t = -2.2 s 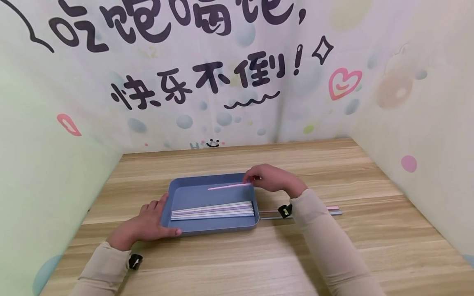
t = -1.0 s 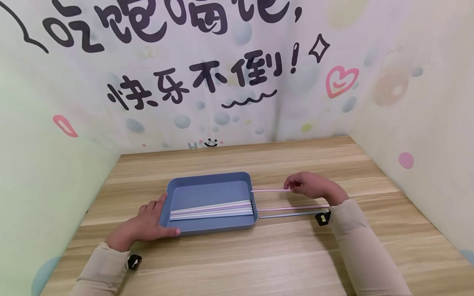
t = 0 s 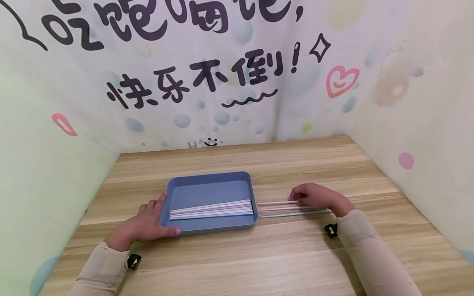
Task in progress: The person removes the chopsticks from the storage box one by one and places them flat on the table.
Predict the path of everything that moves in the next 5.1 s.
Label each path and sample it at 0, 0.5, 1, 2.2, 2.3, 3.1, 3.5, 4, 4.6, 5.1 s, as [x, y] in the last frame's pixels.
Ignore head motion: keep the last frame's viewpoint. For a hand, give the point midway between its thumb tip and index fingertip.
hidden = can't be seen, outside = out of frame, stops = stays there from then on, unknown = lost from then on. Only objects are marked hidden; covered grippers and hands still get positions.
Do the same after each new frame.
right hand: [294, 202] [293, 203] [293, 203] [248, 185] [245, 185] [217, 186] [211, 192] [209, 200] stops

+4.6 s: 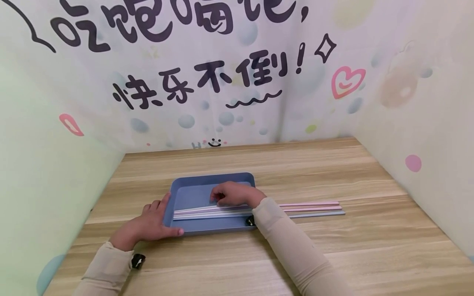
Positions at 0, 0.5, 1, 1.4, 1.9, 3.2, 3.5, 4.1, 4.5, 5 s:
pale green chopstick: [214, 206] [214, 205] [215, 203] [215, 203] [215, 200] [229, 189] [245, 187] [275, 187] [291, 188] [300, 195]
right hand: [215, 203] [214, 203] [214, 203] [214, 202] [214, 199] [230, 187] [246, 186] [273, 187] [288, 188] [297, 195]

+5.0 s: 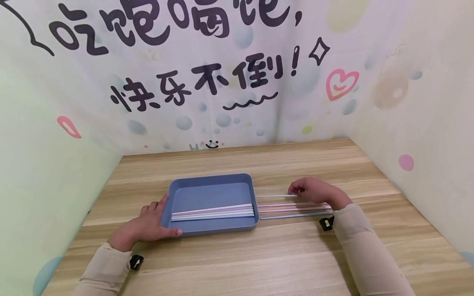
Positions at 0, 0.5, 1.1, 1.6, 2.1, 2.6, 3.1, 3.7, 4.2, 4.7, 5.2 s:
right hand: [294, 195] [293, 199] [294, 199] [282, 191] [252, 187] [229, 189] [216, 192] [212, 203] stops

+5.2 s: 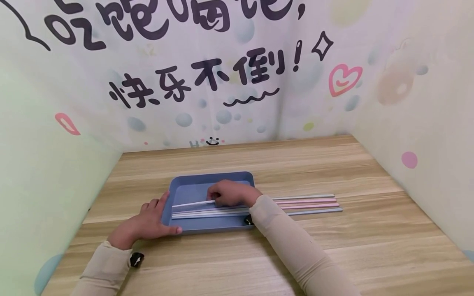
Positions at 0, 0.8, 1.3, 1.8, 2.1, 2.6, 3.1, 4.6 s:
white chopstick: [213, 201] [216, 190] [233, 186] [254, 183] [267, 183] [289, 185] [297, 191] [295, 193]
right hand: [213, 201] [216, 189] [233, 185] [253, 183] [266, 182] [287, 185] [295, 191] [274, 184]

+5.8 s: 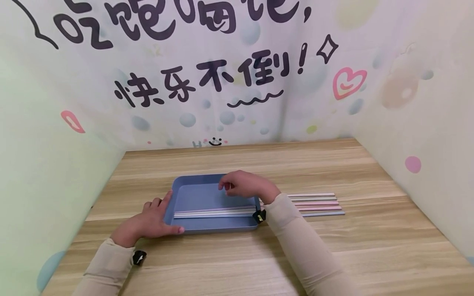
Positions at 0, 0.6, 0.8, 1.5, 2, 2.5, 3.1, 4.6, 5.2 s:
purple chopstick: [215, 209] [215, 209] [215, 209] [215, 209] [215, 207] [215, 206] [215, 200] [253, 186] [284, 186]
right hand: [223, 192] [213, 201] [212, 201] [212, 207] [212, 207] [212, 206] [211, 200] [250, 185] [279, 185]

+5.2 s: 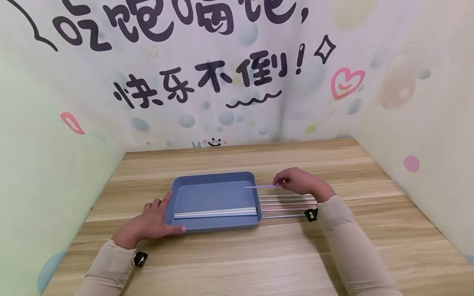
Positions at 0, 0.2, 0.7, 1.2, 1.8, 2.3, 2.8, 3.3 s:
purple chopstick: [282, 186] [289, 186] [298, 189] [297, 191] stops
right hand: [277, 185] [286, 187] [294, 189] [292, 190] [288, 191] [288, 191] [283, 186] [260, 182]

